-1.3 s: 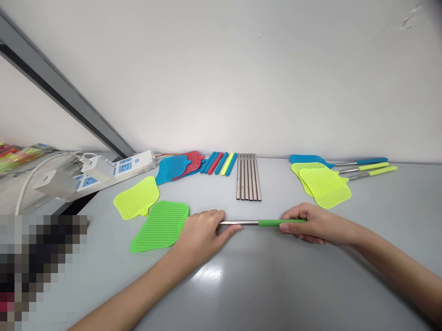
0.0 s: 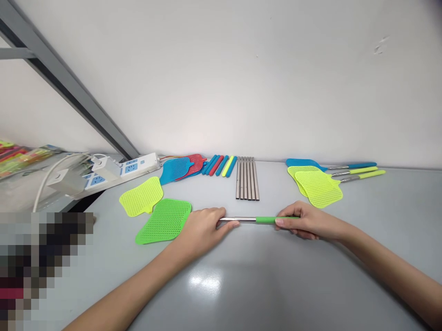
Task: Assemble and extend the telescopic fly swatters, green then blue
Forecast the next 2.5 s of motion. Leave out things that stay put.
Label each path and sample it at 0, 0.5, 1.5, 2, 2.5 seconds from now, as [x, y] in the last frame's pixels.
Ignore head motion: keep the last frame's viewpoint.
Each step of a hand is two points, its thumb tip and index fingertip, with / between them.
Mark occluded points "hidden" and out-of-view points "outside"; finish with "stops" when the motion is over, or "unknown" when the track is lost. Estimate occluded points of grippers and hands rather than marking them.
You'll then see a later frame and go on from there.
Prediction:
green telescopic fly swatter: [224, 219] [228, 218] [230, 220] [241, 236] [235, 227]
left hand: [237, 221]/[220, 228] [231, 219]/[222, 228] [223, 219]/[220, 227] [234, 229]/[235, 233] [235, 229]/[226, 233]
right hand: [280, 224]/[284, 234] [281, 220]/[288, 232] [279, 220]/[295, 239] [296, 249]/[338, 287] [280, 228]/[275, 237]

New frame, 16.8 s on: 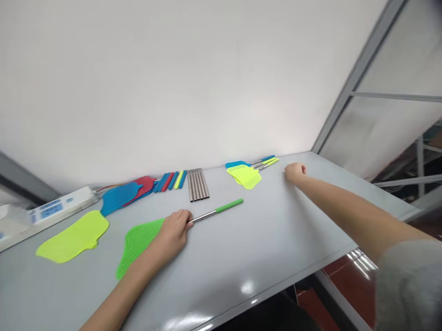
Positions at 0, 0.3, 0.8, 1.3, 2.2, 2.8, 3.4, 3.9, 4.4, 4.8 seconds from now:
green telescopic fly swatter: [195, 220] [192, 222] [191, 224] [194, 223] [201, 221] [200, 226] [203, 227] [196, 221] [203, 225] [203, 226]
left hand: [191, 221]/[191, 226] [190, 223]/[192, 228] [190, 225]/[191, 230] [191, 227]/[189, 237] [204, 223]/[194, 233] [203, 230]/[194, 239] [205, 232]/[198, 242] [195, 225]/[187, 236] [203, 229]/[196, 241] [204, 230]/[197, 240]
right hand: [280, 172]/[282, 168] [259, 173]/[263, 176] [217, 211]/[221, 213] [214, 216]/[220, 222] [214, 220]/[219, 227] [210, 225]/[218, 231] [205, 228]/[214, 236] [217, 219]/[225, 227] [223, 216]/[231, 226] [222, 222]/[231, 229]

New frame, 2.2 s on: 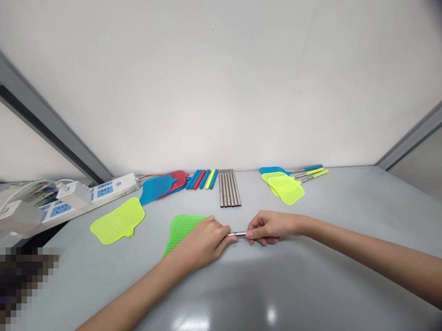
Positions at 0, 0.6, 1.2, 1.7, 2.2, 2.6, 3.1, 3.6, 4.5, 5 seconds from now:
green telescopic fly swatter: [233, 234] [233, 241] [235, 244] [229, 235] [236, 240] [237, 242] [236, 239] [236, 241] [235, 241] [240, 236]
left hand: [236, 237]/[223, 244] [233, 244]/[222, 252] [235, 247]/[227, 256] [226, 237]/[217, 247] [233, 243]/[225, 254] [235, 245]/[226, 255] [231, 242]/[225, 253] [234, 245]/[226, 254] [230, 244]/[225, 256] [237, 240]/[238, 242]
right hand: [248, 237]/[252, 245] [243, 242]/[252, 252] [238, 245]/[247, 258] [253, 237]/[259, 247] [259, 235]/[268, 248] [258, 242]/[268, 253] [259, 236]/[268, 248] [255, 237]/[265, 252] [260, 234]/[267, 249] [271, 237]/[274, 239]

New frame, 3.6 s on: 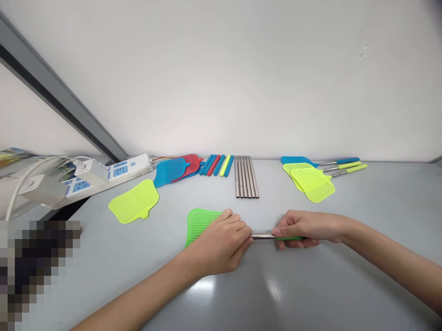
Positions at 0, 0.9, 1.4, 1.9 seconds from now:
green telescopic fly swatter: [253, 236] [252, 236] [258, 231] [314, 192]
left hand: [251, 241]/[241, 248] [246, 239]/[240, 250] [255, 236]/[255, 237] [255, 239]/[266, 223]
right hand: [276, 236]/[286, 252] [283, 234]/[288, 249] [295, 239]/[296, 238] [366, 187]/[354, 189]

